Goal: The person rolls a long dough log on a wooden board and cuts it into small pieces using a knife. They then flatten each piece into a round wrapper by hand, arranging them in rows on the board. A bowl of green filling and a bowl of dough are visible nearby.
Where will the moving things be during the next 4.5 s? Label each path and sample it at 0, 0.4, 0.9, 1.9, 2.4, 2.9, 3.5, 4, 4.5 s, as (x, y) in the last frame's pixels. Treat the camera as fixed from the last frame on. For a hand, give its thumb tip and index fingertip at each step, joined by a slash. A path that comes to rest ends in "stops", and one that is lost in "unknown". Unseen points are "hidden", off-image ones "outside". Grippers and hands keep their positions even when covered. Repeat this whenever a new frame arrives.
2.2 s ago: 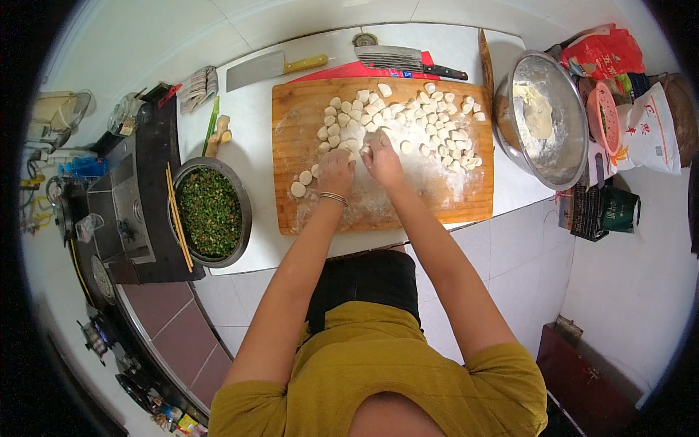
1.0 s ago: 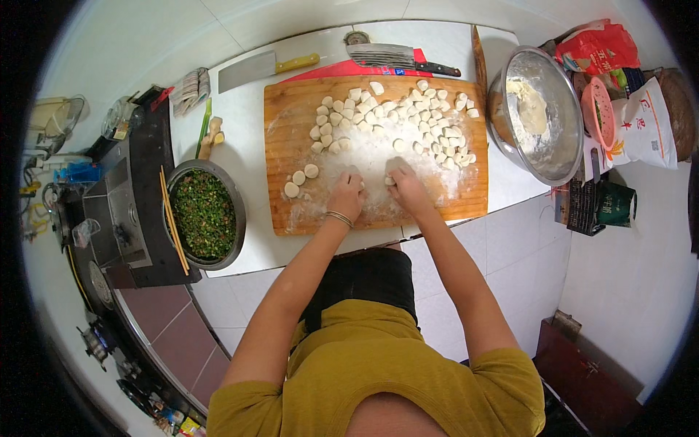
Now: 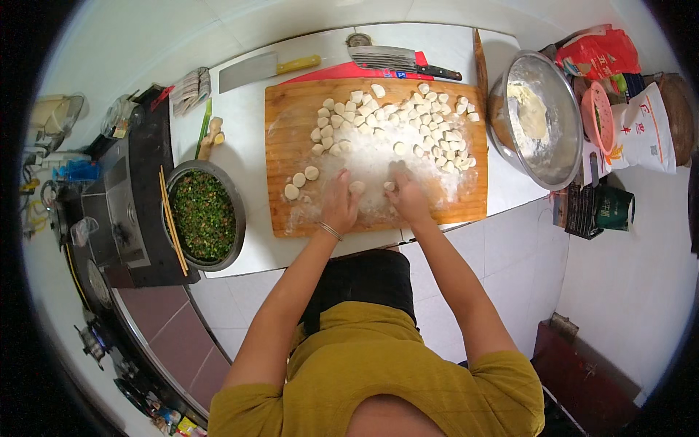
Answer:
small dough piece: (389, 186) hidden hidden (406, 152) stops
small dough piece: hidden hidden hidden (364, 156) (393, 177) (393, 178) (394, 151) stops
left hand: (356, 192)/(349, 172) (350, 194)/(343, 174) (366, 199)/(371, 187) (363, 199)/(363, 191) (370, 203)/(365, 192) (371, 205)/(367, 191) (380, 189)/(367, 169) (370, 174)/(357, 154) (363, 200)/(364, 186)
right hand: (387, 188)/(393, 181) (380, 185)/(391, 154) (379, 178)/(392, 151) (363, 162)/(363, 147) (394, 181)/(395, 171) (390, 184)/(394, 166) (403, 170)/(411, 157) (395, 161)/(407, 142) (396, 165)/(405, 144)

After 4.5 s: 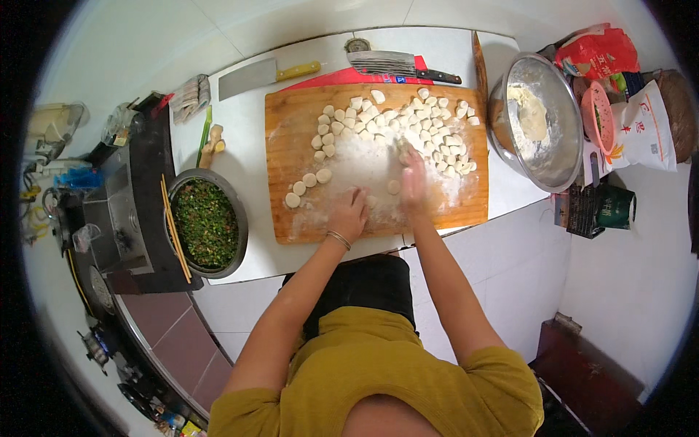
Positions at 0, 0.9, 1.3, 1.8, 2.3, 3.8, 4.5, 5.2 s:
small dough piece: hidden hidden (342, 190) (364, 200) (367, 199) (367, 200) hidden hidden
small dough piece: hidden hidden (354, 157) (391, 188) (394, 190) hidden hidden hidden
left hand: (365, 206)/(365, 192) (319, 159)/(309, 153) (342, 195)/(338, 184) (364, 206)/(366, 195) (369, 204)/(364, 196) (366, 205)/(358, 190) (391, 186)/(377, 159) (364, 213)/(369, 200)
right hand: (397, 171)/(406, 150) (351, 163)/(343, 149) (355, 166)/(353, 152) (393, 193)/(391, 181) (393, 195)/(393, 177) (395, 191)/(391, 172) (426, 172)/(434, 157) (386, 205)/(381, 191)

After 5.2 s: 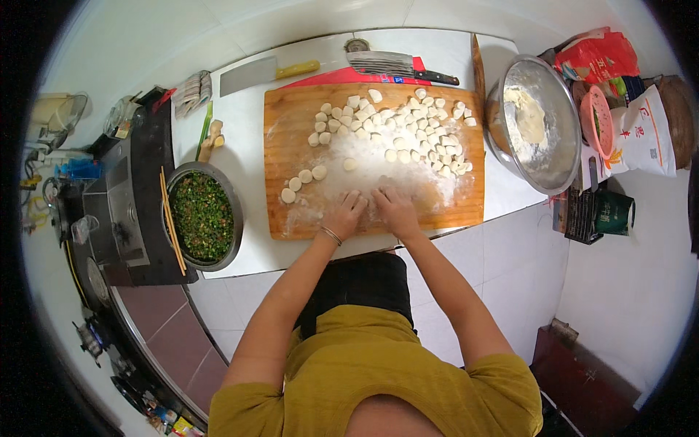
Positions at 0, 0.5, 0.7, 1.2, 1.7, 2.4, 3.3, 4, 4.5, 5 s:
small dough piece: hidden (363, 169) (363, 169) (350, 160) stops
small dough piece: hidden hidden hidden hidden hidden (367, 197) (316, 190) stops
small dough piece: hidden hidden (379, 144) (396, 187) (397, 190) (392, 188) hidden hidden hidden (363, 161)
small dough piece: hidden hidden hidden hidden hidden hidden hidden hidden (357, 131) (392, 196)
left hand: (360, 212)/(364, 199) (350, 169)/(348, 160) (351, 166)/(349, 156) (340, 152)/(336, 144) (353, 163)/(350, 154) (371, 205)/(366, 185) (351, 206)/(345, 186) (327, 201)/(329, 190) (326, 143)/(318, 132) (369, 210)/(368, 196)
right hand: (382, 204)/(377, 190) (374, 146)/(379, 130) (377, 148)/(381, 134) (398, 195)/(397, 177) (398, 195)/(399, 185) (393, 195)/(393, 175) (373, 168)/(398, 147) (373, 199)/(374, 183) (357, 136)/(367, 119) (393, 196)/(395, 187)

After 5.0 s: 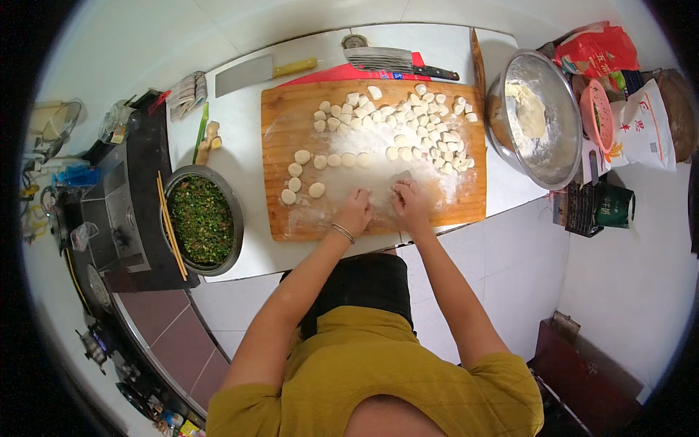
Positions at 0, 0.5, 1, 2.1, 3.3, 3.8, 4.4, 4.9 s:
small dough piece: (394, 193) (396, 189) (398, 189) hidden (367, 161) stops
left hand: (371, 209)/(370, 195) (373, 206)/(368, 195) (376, 204)/(371, 194) (376, 206)/(373, 191) (364, 212)/(367, 201) (344, 186)/(349, 171) (334, 160)/(334, 143) (352, 140)/(346, 132)
right hand: (395, 194)/(397, 184) (394, 194)/(394, 184) (395, 193)/(393, 182) (397, 187)/(399, 175) (419, 170)/(430, 154) (379, 182)/(381, 165) (388, 127)/(391, 115) (395, 196)/(402, 183)

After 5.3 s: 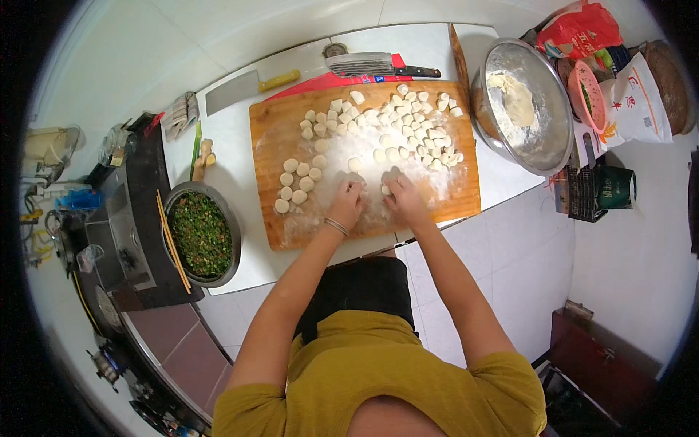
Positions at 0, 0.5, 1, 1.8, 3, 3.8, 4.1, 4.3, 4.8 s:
small dough piece: (362, 187) (366, 190) (366, 193) hidden hidden (336, 171) stops
small dough piece: hidden hidden hidden hidden hidden hidden (385, 186) (368, 199) (368, 203)
left hand: (367, 200)/(363, 190) (373, 199)/(368, 189) (370, 200)/(365, 181) (384, 182)/(367, 157) (346, 191)/(351, 179) (417, 161)/(415, 147) (388, 193)/(389, 178) (372, 206)/(371, 193) (373, 207)/(371, 196)
right hand: (386, 201)/(385, 179) (389, 202)/(382, 186) (391, 197)/(383, 182) (410, 177)/(420, 162) (397, 186)/(414, 166) (427, 174)/(434, 165) (410, 198)/(411, 188) (402, 198)/(401, 183) (403, 205)/(399, 185)

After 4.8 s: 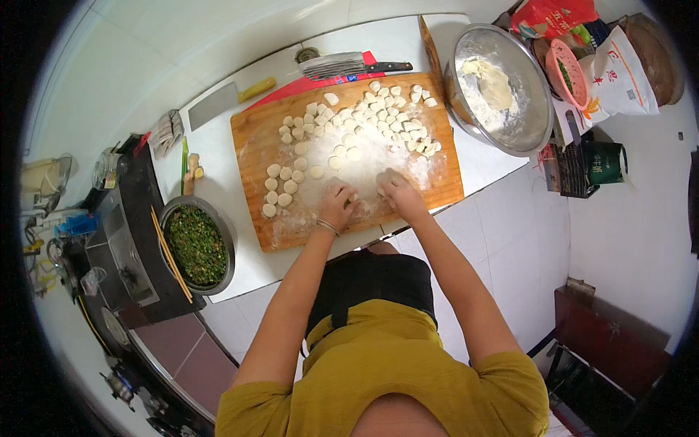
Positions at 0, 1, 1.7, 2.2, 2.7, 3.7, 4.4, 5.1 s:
small dough piece: (381, 193) hidden hidden hidden (328, 170) stops
left hand: (357, 203)/(353, 192) (361, 191)/(350, 174) (318, 207)/(295, 191) (307, 206)/(283, 185) (309, 207)/(285, 186) (313, 211)/(286, 191) (311, 210)/(287, 189) (313, 212)/(302, 191)
right hand: (386, 198)/(380, 179) (382, 183)/(385, 173) (361, 179)/(376, 152) (341, 186)/(357, 156) (356, 151)/(357, 128) (360, 175)/(364, 163) (355, 183)/(362, 157) (373, 161)/(374, 146)

